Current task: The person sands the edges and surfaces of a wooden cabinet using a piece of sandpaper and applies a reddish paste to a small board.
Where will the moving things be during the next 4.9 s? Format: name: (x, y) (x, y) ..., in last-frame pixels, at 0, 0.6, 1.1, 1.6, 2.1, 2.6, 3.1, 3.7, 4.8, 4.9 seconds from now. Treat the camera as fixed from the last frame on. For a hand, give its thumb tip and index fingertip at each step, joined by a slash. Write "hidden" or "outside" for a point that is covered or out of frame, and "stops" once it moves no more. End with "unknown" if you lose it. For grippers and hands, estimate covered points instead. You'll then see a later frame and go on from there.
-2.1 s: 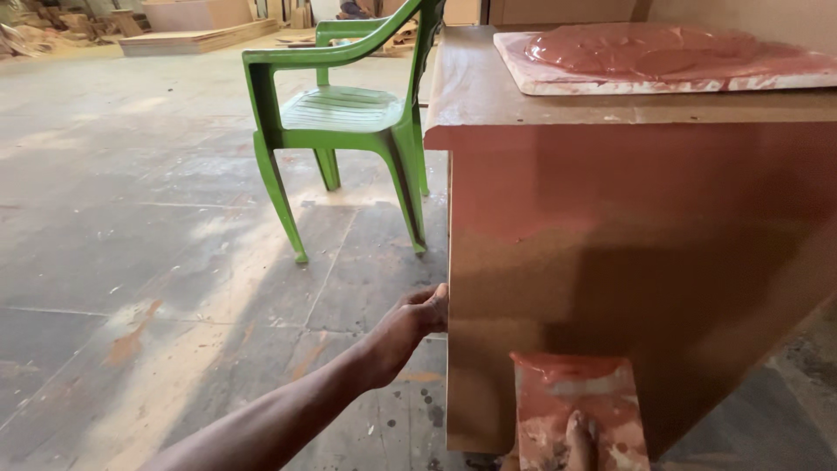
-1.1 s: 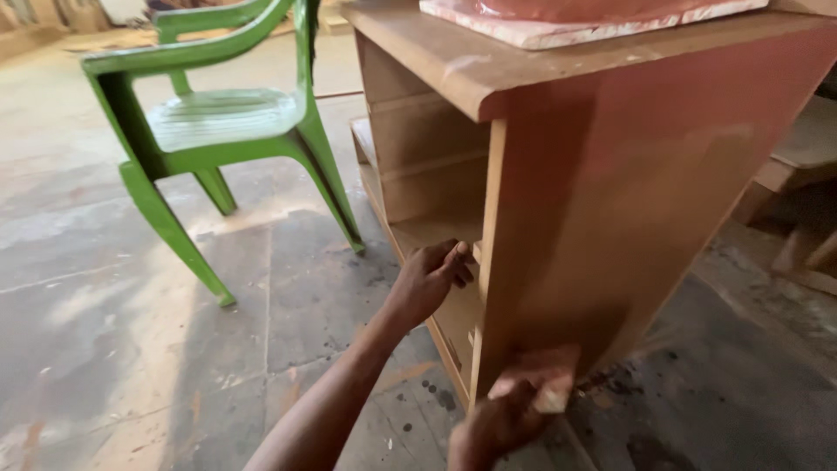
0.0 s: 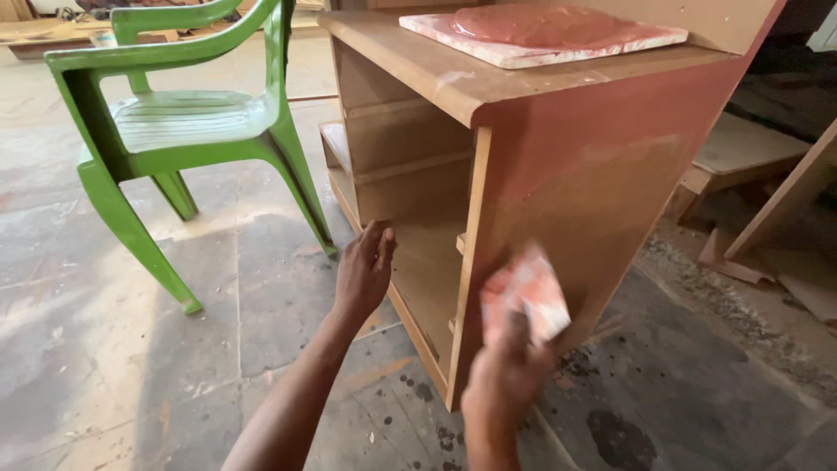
flat putty scraper stained with red paste: (523, 300) (519, 292) (502, 207) (501, 361) (461, 311) (496, 359) (502, 414) (483, 440) (481, 421) (456, 435)
left hand: (392, 232)/(389, 234) (384, 243)/(382, 235) (393, 240)/(392, 228) (409, 253)/(408, 240) (419, 282)/(417, 268) (435, 319)/(429, 310) (437, 327)/(435, 317) (419, 328)/(416, 318) (416, 387)/(423, 375) (413, 385)/(419, 374)
right hand: (517, 312)/(508, 291) (496, 302)/(512, 282) (481, 227)/(471, 234) (495, 363)/(490, 363) (450, 325)/(465, 311) (486, 354)/(490, 349) (496, 416)/(495, 408) (474, 446)/(481, 434) (471, 429)/(483, 417) (449, 440)/(462, 419)

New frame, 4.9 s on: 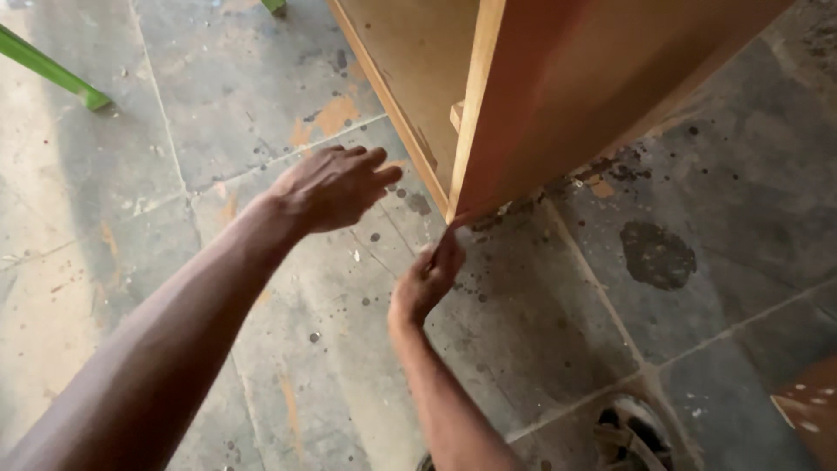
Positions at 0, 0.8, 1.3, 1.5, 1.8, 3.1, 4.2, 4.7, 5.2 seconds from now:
flat putty scraper stained with red paste: (445, 245) (424, 275) (447, 253) (465, 267) (497, 241) (483, 256) (559, 263) (578, 215) (533, 258)
left hand: (382, 197)/(390, 180) (380, 190)/(387, 170) (374, 186)/(377, 167) (392, 189)/(397, 170) (390, 192)/(394, 171) (389, 185)/(390, 165) (418, 224)/(422, 225) (487, 318)/(485, 314) (512, 313)/(510, 309)
right hand: (435, 250)/(453, 225) (432, 282)/(435, 264) (439, 258)/(453, 237) (461, 274)/(472, 250) (493, 247)/(496, 220) (484, 246)/(477, 236) (559, 269)/(566, 270) (576, 223)/(569, 218) (536, 264)/(541, 245)

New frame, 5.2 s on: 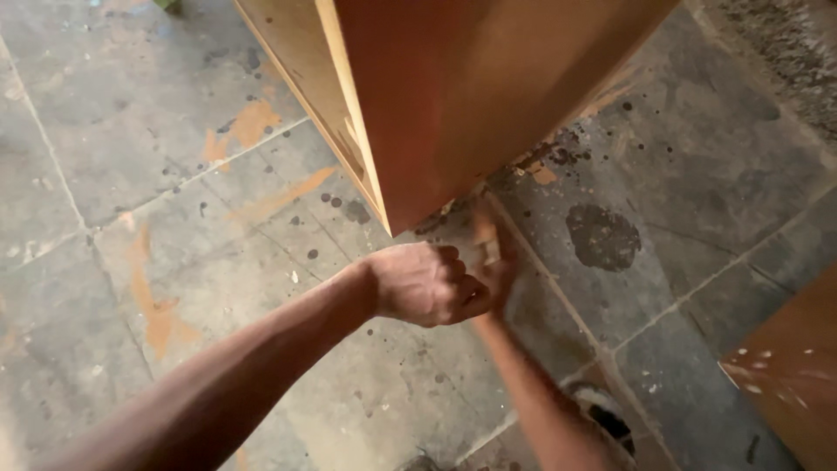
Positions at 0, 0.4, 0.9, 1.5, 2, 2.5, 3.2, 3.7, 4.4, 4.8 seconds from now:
flat putty scraper stained with red paste: (485, 232) (503, 210) (549, 179) (531, 196) (452, 241) (531, 165) (541, 144) (406, 225) (407, 224) (470, 180)
left hand: (460, 297)/(457, 294) (440, 303)/(441, 297) (446, 290)/(437, 290) (442, 292)/(442, 289) (453, 306)/(447, 302) (456, 307)/(445, 306) (467, 321)/(447, 319) (454, 332)/(436, 326) (427, 316)/(425, 307) (447, 347)/(447, 341)
right hand: (489, 238)/(493, 218) (495, 220)/(504, 201) (537, 186)/(544, 164) (519, 198)/(532, 170) (450, 234)/(456, 207) (523, 167)/(530, 145) (535, 150)/(538, 131) (424, 234)/(438, 209) (425, 223)/(434, 206) (483, 184)/(472, 169)

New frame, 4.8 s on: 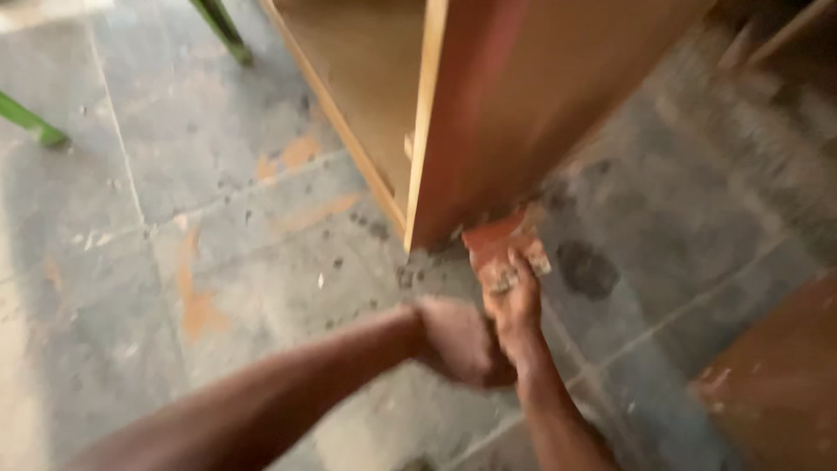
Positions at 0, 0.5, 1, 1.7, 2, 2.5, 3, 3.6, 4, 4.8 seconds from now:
flat putty scraper stained with red paste: (505, 249) (599, 177) (616, 211) (582, 206) (536, 225) (526, 226) (584, 206) (560, 216) (630, 159) (626, 159)
left hand: (489, 380)/(490, 375) (527, 382)/(531, 379) (533, 317)/(526, 311) (601, 311)/(609, 298) (586, 266)/(587, 253) (591, 284)/(592, 266) (591, 281)/(592, 267) (610, 277)/(611, 264) (620, 267)/(621, 257) (623, 270)/(624, 261)
right hand: (516, 252)/(505, 240) (605, 176)/(606, 169) (609, 218)/(611, 208) (585, 212)/(590, 205) (538, 228)/(548, 212) (556, 237)/(565, 225) (587, 217)/(586, 209) (574, 213)/(558, 213) (640, 160)/(623, 156) (639, 161)/(624, 146)

